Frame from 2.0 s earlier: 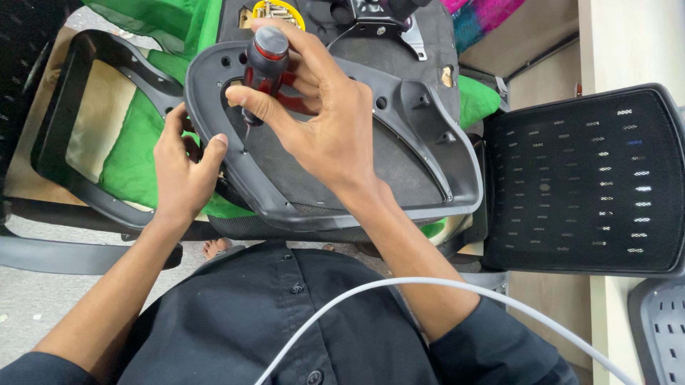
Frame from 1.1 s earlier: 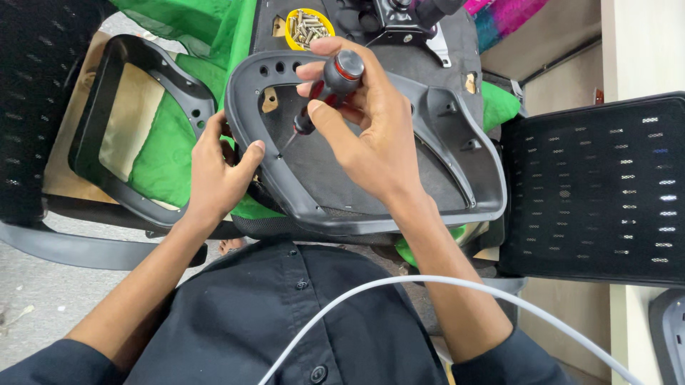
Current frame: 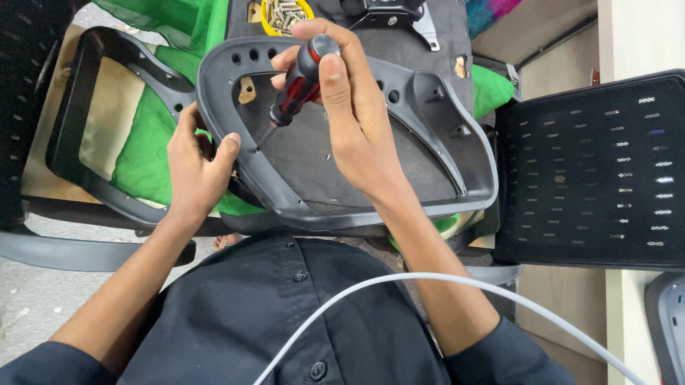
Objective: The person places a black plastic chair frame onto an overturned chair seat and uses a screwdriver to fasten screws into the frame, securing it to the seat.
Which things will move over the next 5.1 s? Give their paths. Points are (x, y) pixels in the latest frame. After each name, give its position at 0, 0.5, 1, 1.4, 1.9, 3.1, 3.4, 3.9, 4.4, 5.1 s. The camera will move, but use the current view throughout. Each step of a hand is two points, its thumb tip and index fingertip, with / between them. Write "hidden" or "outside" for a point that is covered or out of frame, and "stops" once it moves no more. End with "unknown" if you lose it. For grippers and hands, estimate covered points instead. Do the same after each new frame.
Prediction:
red and black screwdriver: (298, 86) (287, 80) (290, 78) (294, 80) (290, 87) (283, 103) (285, 96) (285, 105) (285, 117) (317, 107)
right hand: (331, 59)/(300, 43) (266, 91)/(285, 52) (288, 83)/(285, 40) (275, 77)/(280, 62) (277, 114)/(274, 74) (298, 101)/(256, 106) (283, 145)/(263, 82) (290, 116)/(261, 102) (292, 113)/(263, 122) (320, 125)/(325, 107)

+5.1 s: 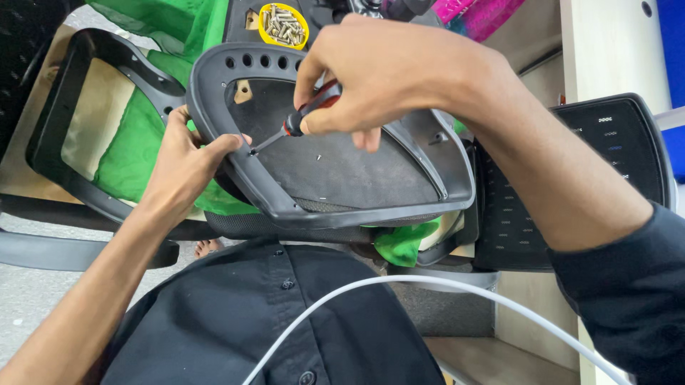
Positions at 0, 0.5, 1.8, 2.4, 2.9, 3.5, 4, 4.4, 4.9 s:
red and black screwdriver: (312, 108) (290, 123) (280, 119) (282, 137) (279, 125) (284, 116) (270, 116) (274, 120) (279, 119)
small dark screw: (253, 152) (247, 162) stops
right hand: (315, 124)/(319, 108) (302, 133)/(291, 124) (282, 132)/(267, 101) (302, 145)/(287, 138) (275, 155)/(258, 115) (276, 130)/(264, 100) (267, 128)/(236, 96) (286, 129)/(243, 112) (273, 152)/(232, 90)

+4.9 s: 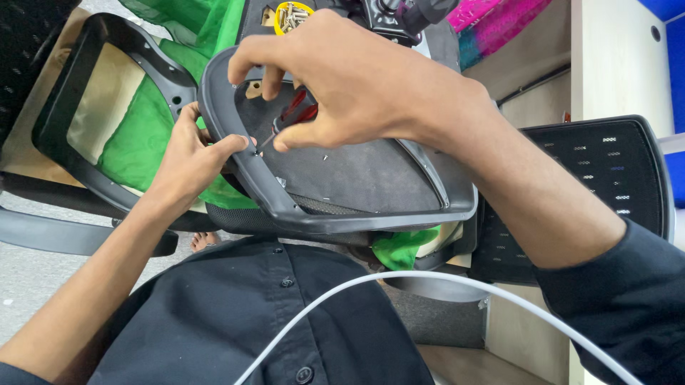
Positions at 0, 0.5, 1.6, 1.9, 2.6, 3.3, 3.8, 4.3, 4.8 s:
red and black screwdriver: (298, 112) (308, 112) (282, 128) (283, 135) (302, 114) (296, 121) (286, 107) (281, 129) (297, 105)
right hand: (289, 144)/(255, 80) (315, 121)/(321, 107) (301, 135)/(301, 131) (300, 132)/(288, 131) (302, 132)/(311, 114) (311, 141)/(280, 114) (283, 123)/(286, 96) (306, 121)/(265, 127) (268, 136)/(247, 86)

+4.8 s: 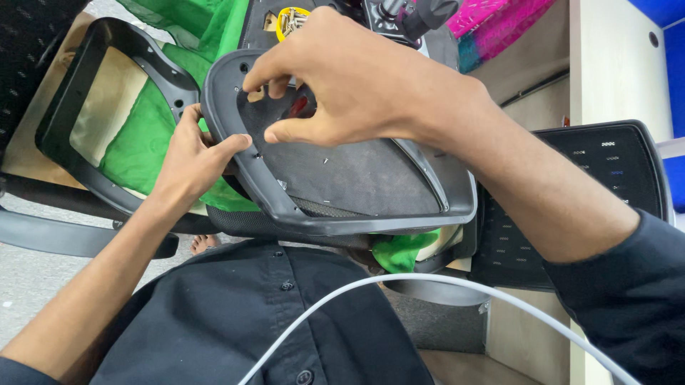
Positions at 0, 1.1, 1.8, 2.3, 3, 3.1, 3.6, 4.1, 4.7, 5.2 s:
red and black screwdriver: (301, 107) (303, 110) (299, 114) (307, 116) (308, 108) (305, 108) (313, 112) (336, 131) (355, 139) (382, 166)
black plastic chair frame with a row of holes: (270, 190) (269, 189) (268, 192) (269, 193) (270, 194) (269, 194) (270, 193) (270, 190) (277, 190) (288, 194)
left hand: (245, 140)/(220, 111) (246, 139)/(217, 111) (246, 140)/(219, 112) (247, 139)/(220, 111) (246, 140)/(218, 114) (247, 140)/(219, 113) (246, 139)/(218, 113) (246, 136)/(219, 110) (249, 135)/(220, 108) (246, 145)/(247, 129)
right hand: (273, 136)/(252, 88) (309, 137)/(259, 119) (296, 135)/(282, 115) (315, 131)/(285, 103) (311, 129)/(289, 91) (306, 129)/(279, 97) (297, 118)/(299, 80) (308, 149)/(316, 97) (348, 156)/(354, 104) (377, 175)/(389, 136)

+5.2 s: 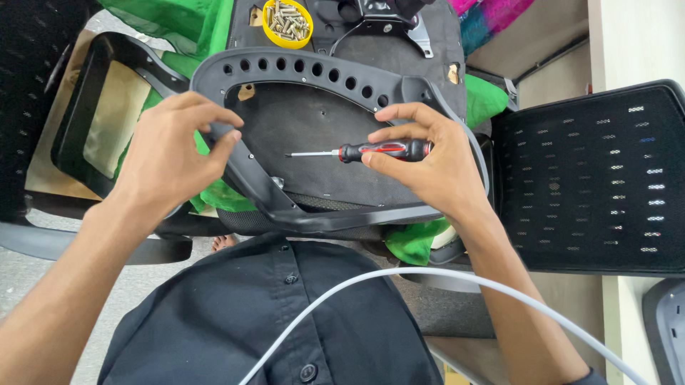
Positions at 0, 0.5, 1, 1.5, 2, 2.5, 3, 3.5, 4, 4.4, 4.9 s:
red and black screwdriver: (372, 152) (375, 154) (392, 158) (394, 167) (400, 166) (463, 157) (479, 151) (474, 138) (469, 137) (465, 143) (441, 165)
black plastic chair frame with a row of holes: (262, 187) (270, 187) (270, 187) (270, 187) (270, 187) (270, 187) (257, 192) (216, 172) (177, 142) (155, 145) (147, 148)
small dark screw: (250, 156) (250, 154) hidden hidden hidden hidden (301, 164) stops
left hand: (235, 142)/(234, 126) (245, 155)/(247, 149) (232, 154)/(245, 147) (239, 161)/(233, 143) (257, 148)/(249, 145) (304, 156)/(306, 147) (361, 243)/(355, 201) (279, 220)/(311, 200) (240, 212)/(281, 181) (229, 202)/(257, 179) (205, 202)/(246, 175)
right hand: (367, 161)/(378, 120) (371, 164)/(382, 122) (388, 166)/(405, 132) (391, 175)/(405, 141) (396, 173)/(410, 140) (459, 158)/(490, 138) (473, 152)/(509, 134) (468, 139)/(505, 119) (459, 137)/(501, 115) (454, 144)/(494, 114) (427, 169)/(465, 126)

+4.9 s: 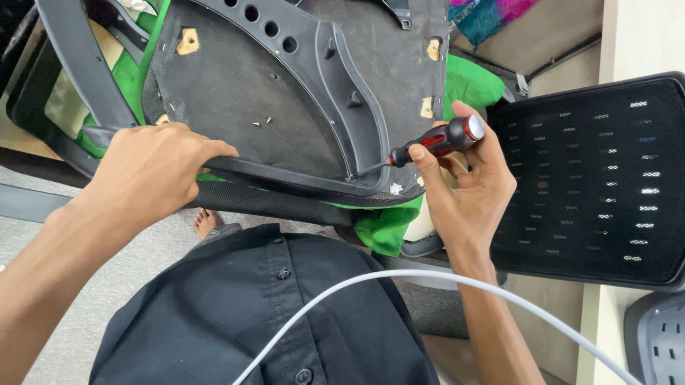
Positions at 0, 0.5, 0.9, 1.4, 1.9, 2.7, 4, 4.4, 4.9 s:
red and black screwdriver: (428, 144) (431, 154) (439, 160) (433, 169) (428, 167) (435, 169) (439, 166) (434, 170) (427, 169)
black plastic chair frame with a row of holes: (107, 102) (119, 107) (144, 111) (139, 112) (143, 108) stops
left hand: (184, 173)/(228, 149) (218, 183)/(254, 157) (291, 196)/(304, 172) (290, 198)/(303, 175) (294, 202)/(307, 179) stops
right hand: (414, 148)/(455, 104) (419, 162)/(451, 122) (424, 160)/(467, 135) (469, 165)/(453, 163) (488, 154)/(449, 145) (503, 157)/(459, 154) (511, 148)/(464, 157) (500, 155)/(457, 155) (483, 149)/(445, 150)

